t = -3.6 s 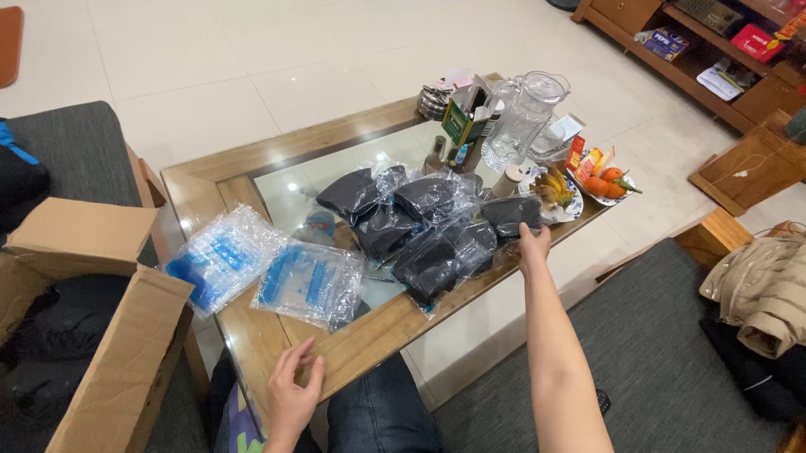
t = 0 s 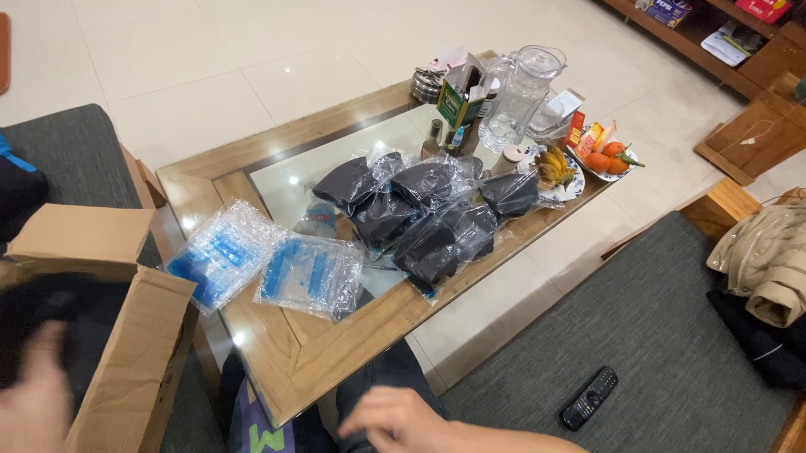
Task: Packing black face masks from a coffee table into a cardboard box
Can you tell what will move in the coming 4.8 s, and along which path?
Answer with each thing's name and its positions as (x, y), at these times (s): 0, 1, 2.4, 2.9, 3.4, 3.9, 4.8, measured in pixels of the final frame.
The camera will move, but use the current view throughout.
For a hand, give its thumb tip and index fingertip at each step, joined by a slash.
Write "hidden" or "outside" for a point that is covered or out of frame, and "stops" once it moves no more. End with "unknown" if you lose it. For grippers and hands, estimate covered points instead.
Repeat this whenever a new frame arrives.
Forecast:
stack of black masks: hidden (342, 341) (312, 344) (307, 348) stops
left hand: (46, 326)/(41, 411) (326, 355)/(322, 326) (329, 353)/(332, 340) (333, 352)/(318, 337) (330, 353)/(320, 345) (328, 352)/(320, 343) (334, 356)/(322, 341)
right hand: (372, 418)/(343, 434) (345, 350)/(347, 325) (339, 352)/(334, 324) (342, 355)/(349, 312) (341, 351)/(350, 354) (346, 347)/(341, 323) (350, 349)/(351, 324)

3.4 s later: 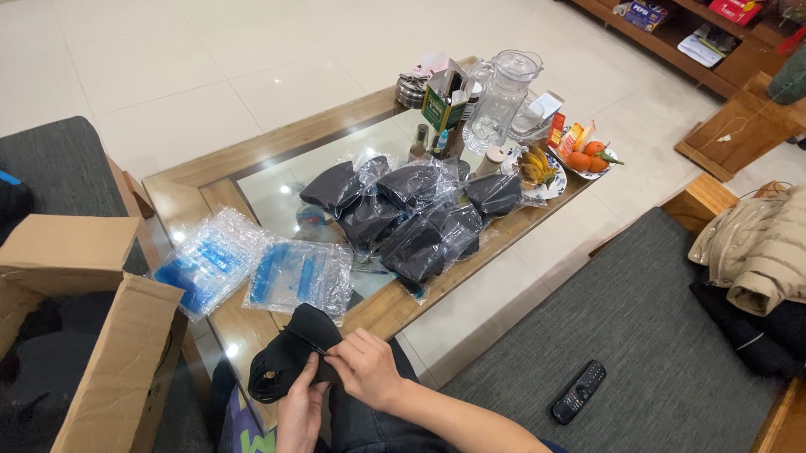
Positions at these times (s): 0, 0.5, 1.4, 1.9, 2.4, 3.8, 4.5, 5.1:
stack of black masks: (291, 355) (290, 355) (295, 355) (293, 356) (292, 358) (236, 372) (205, 395) (279, 355)
clear plastic bags with blue print: (298, 277) (298, 277) (298, 277) (298, 277) (298, 277) (307, 267) (231, 283) (233, 284)
black face mask: hidden hidden hidden hidden (314, 333) (367, 310) (367, 310) (370, 304)
left hand: (317, 357)/(308, 349) (315, 356)/(308, 347) (321, 359)/(309, 345) (313, 356)/(303, 343) (321, 361)/(313, 354) (261, 373)/(237, 374) (220, 389)/(213, 382) (299, 360)/(273, 347)
right hand: (326, 353)/(335, 355) (331, 349)/(325, 325) (335, 351)/(336, 326) (330, 357)/(331, 336) (343, 339)/(343, 331) (311, 290)/(314, 291) (270, 316)/(253, 284) (340, 354)/(336, 318)

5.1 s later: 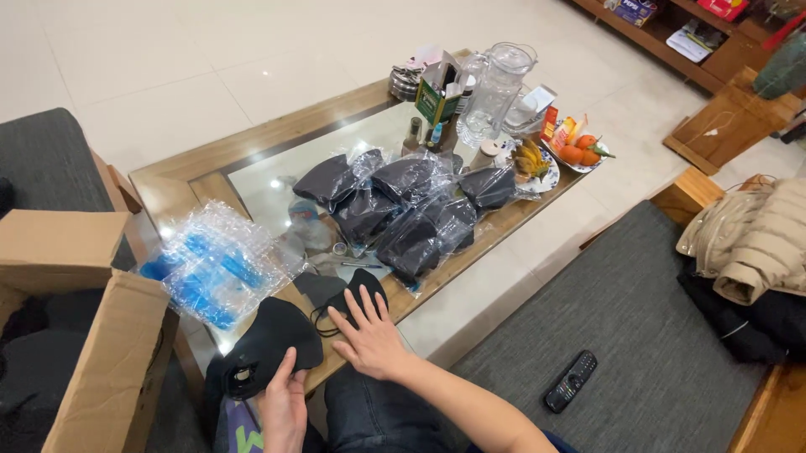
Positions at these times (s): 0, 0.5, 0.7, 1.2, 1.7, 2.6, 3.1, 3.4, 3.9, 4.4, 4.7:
stack of black masks: (271, 346) (290, 340) (291, 343) (285, 344) (286, 347) (282, 348) (290, 341) stops
black face mask: hidden hidden hidden hidden (301, 325) (354, 301) (355, 300) stops
left hand: (292, 351)/(265, 338) (313, 348)/(298, 337) (311, 351)/(299, 340) (312, 355)/(302, 344) (313, 356)/(298, 343) (303, 357)/(284, 344) (310, 351)/(288, 335) (311, 350)/(297, 333) (316, 354)/(302, 335) (318, 351)/(310, 337) (317, 352)/(309, 344)
right hand: (333, 344)/(328, 309) (354, 321)/(343, 313) (343, 324)/(329, 311) (320, 353)/(307, 323) (329, 344)/(327, 336) (378, 305)/(379, 304) (374, 306)/(378, 289) (322, 354)/(327, 308) (329, 350)/(325, 308) (329, 345)/(325, 321) (327, 343)/(325, 339)

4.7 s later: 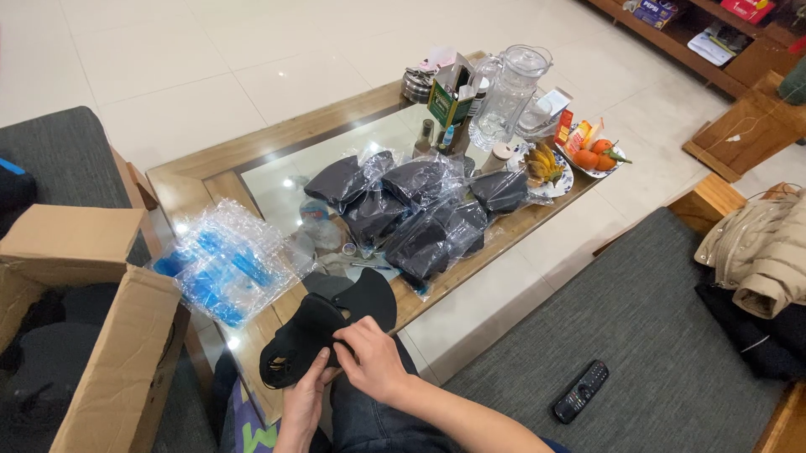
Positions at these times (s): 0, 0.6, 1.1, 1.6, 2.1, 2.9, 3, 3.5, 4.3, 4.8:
black face mask: hidden hidden hidden hidden hidden hidden (315, 320) (317, 316) (356, 296) (361, 290)
left hand: (327, 352)/(319, 343) (313, 351)/(293, 330) (314, 352)/(297, 337) (315, 353)/(299, 334) (321, 352)/(302, 330) (325, 353)/(320, 341) (324, 354)/(320, 344) (320, 351)/(310, 332) stops
right hand: (337, 344)/(336, 340) (373, 304)/(376, 302) (384, 304)/(388, 302) (370, 326)/(387, 284) (355, 320)/(356, 293) (333, 347)/(336, 346) (331, 350)/(330, 348) (349, 328)/(343, 323) (375, 310)/(380, 286) (349, 324)/(347, 302)

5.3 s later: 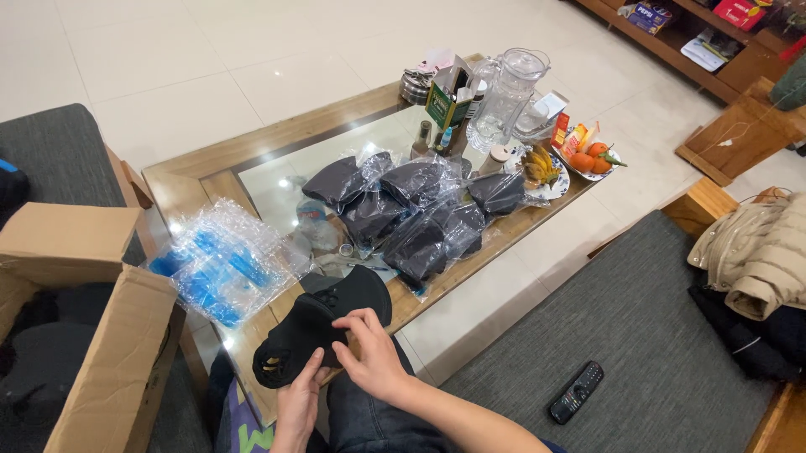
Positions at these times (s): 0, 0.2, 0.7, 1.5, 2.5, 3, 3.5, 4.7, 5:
black face mask: hidden hidden (312, 324) (357, 303) (363, 296) (363, 296) (363, 296) hidden hidden
left hand: (321, 352)/(310, 336) (321, 352)/(314, 338) (322, 355)/(313, 345) (313, 361)/(295, 344) (319, 356)/(311, 341) (321, 355)/(305, 337) (322, 357)/(306, 339) (308, 353)/(292, 343) (308, 355)/(297, 344)
right hand: (338, 343)/(334, 326) (334, 348)/(333, 344) (339, 342)/(336, 338) (380, 307)/(381, 303) (328, 356)/(333, 314) (333, 355)/(331, 313) (337, 349)/(334, 325) (366, 309)/(370, 300) (369, 307)/(372, 294)

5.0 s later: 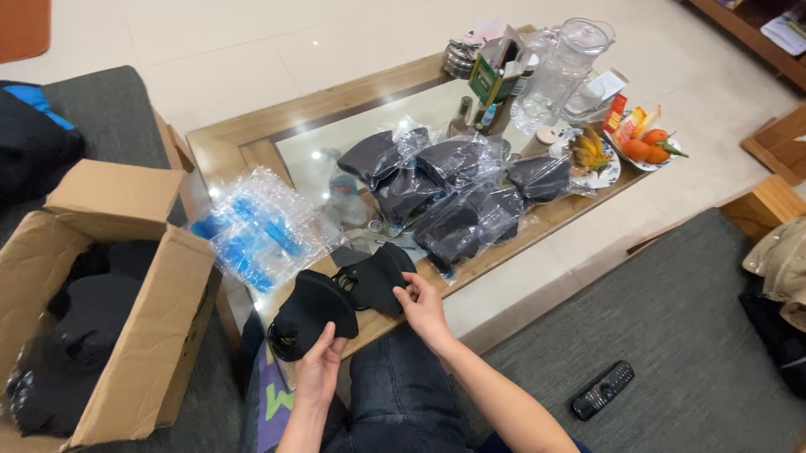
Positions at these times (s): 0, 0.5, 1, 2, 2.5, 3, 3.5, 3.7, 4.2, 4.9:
stack of black masks: (311, 316) (315, 318) (317, 319) (323, 317) (323, 317) (325, 317) (324, 316) (325, 316) (327, 317) (331, 323)
black face mask: (377, 279) (384, 278) (384, 278) (394, 274) stops
left hand: (333, 328)/(323, 317) (336, 330)/(318, 312) (338, 330)/(321, 309) (347, 332)/(340, 314) (348, 333)/(339, 315) (351, 331)/(345, 319) (351, 333)/(345, 319) (351, 334)/(342, 317) (353, 335)/(345, 319) (359, 339)/(349, 320)
right hand: (396, 287)/(400, 275) (402, 289)/(415, 262) (401, 290)/(413, 262) (361, 324)/(359, 288) (360, 326)/(360, 290) (363, 323)/(362, 310) (362, 324)/(355, 294) (362, 325)/(359, 289) (364, 321)/(361, 296) (370, 313)/(364, 303)

